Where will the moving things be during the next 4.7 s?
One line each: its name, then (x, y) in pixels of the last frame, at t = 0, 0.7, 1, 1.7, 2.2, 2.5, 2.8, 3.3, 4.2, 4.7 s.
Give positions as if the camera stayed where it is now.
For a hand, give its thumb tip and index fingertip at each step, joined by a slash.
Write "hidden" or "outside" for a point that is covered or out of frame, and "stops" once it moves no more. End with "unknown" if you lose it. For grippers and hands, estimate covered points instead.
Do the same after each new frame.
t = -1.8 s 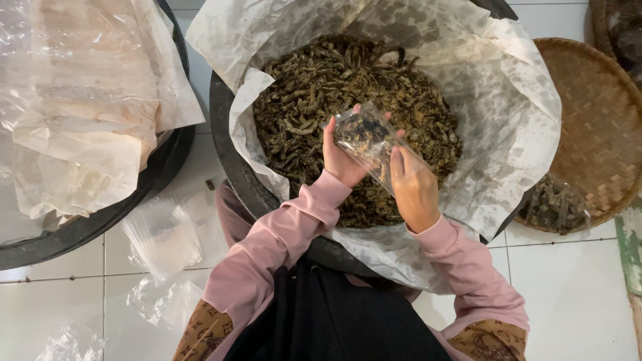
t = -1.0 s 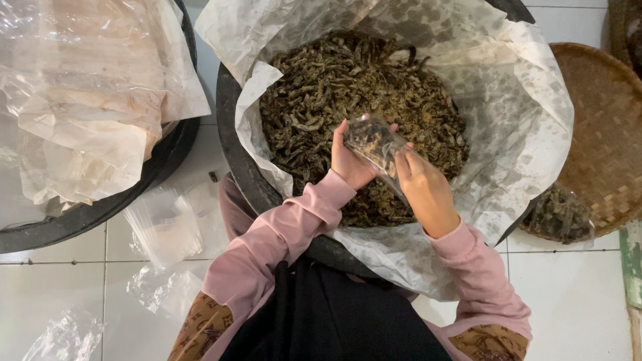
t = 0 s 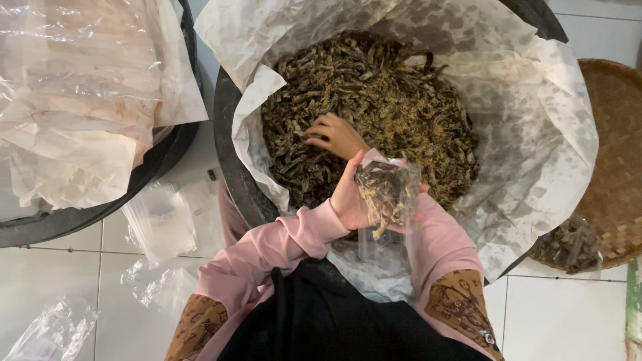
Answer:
small clear plastic bag of fried fish: (387, 206) (384, 194) (382, 190) (383, 182) (379, 177) stops
pale curved fried fish piece: hidden (367, 110) (502, 178) (404, 193) hidden hidden hidden (382, 179) stops
left hand: (360, 147)/(411, 160) (353, 139)/(409, 153) (347, 137)/(398, 139) (341, 135)/(379, 131) (342, 139)/(374, 125) (343, 140)/(376, 128) (341, 139)/(371, 129) (333, 132)/(376, 125) stops
right hand: (309, 144)/(307, 134) (360, 115)/(361, 102) (518, 194)/(541, 181) (414, 230)/(411, 220) (413, 218)/(410, 199) (403, 212)/(397, 191) (398, 213)/(388, 188) (499, 215)/(481, 213) (425, 199)/(430, 190) (417, 201)/(422, 187)

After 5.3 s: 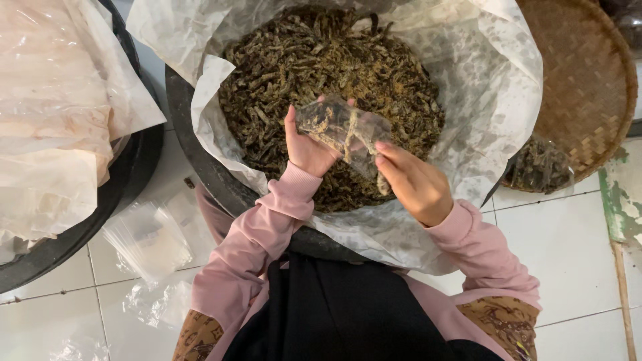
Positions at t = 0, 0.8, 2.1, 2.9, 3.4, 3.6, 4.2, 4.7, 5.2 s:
curled fried fish piece: hidden hidden hidden hidden (423, 142) (415, 163) (381, 143) hidden hidden
left hand: (291, 103)/(325, 96) (296, 105)/(326, 87) (309, 111)/(337, 96) (305, 110)/(331, 94) (301, 108)/(323, 87) (301, 107)/(325, 89) (299, 109)/(323, 88) (299, 108)/(321, 86) (305, 112)/(325, 86)
right hand: (387, 160)/(383, 154) (376, 134)/(375, 132) (393, 173)/(377, 157) (394, 163)/(396, 155) (438, 148)/(441, 137) (426, 172)/(434, 155) (391, 149)/(395, 145) (376, 144)/(378, 144) (381, 148)/(376, 137)

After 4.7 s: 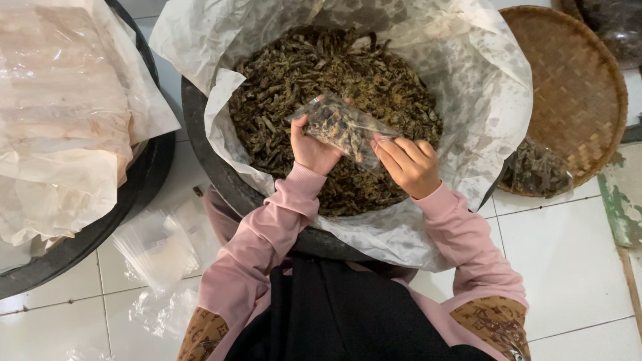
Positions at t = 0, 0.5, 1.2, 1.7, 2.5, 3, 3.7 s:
small clear plastic bag of fried fish: (346, 129) (350, 131) (347, 132) (347, 133) (340, 124) (344, 125) (335, 118)
long golden fried fish piece: hidden hidden hidden hidden (422, 146) (370, 122) (356, 121)
left hand: (305, 115)/(325, 94) (310, 118)/(329, 95) (305, 116)/(328, 97) (305, 116)/(327, 97) (295, 114)/(324, 97) (301, 113)/(331, 102) (320, 115)/(335, 111)
right hand: (377, 146)/(380, 145) (383, 149)/(377, 139) (416, 158)/(409, 158) (395, 156)/(399, 148) (441, 157)/(449, 151) (401, 141)/(398, 136) (374, 146)/(381, 136)

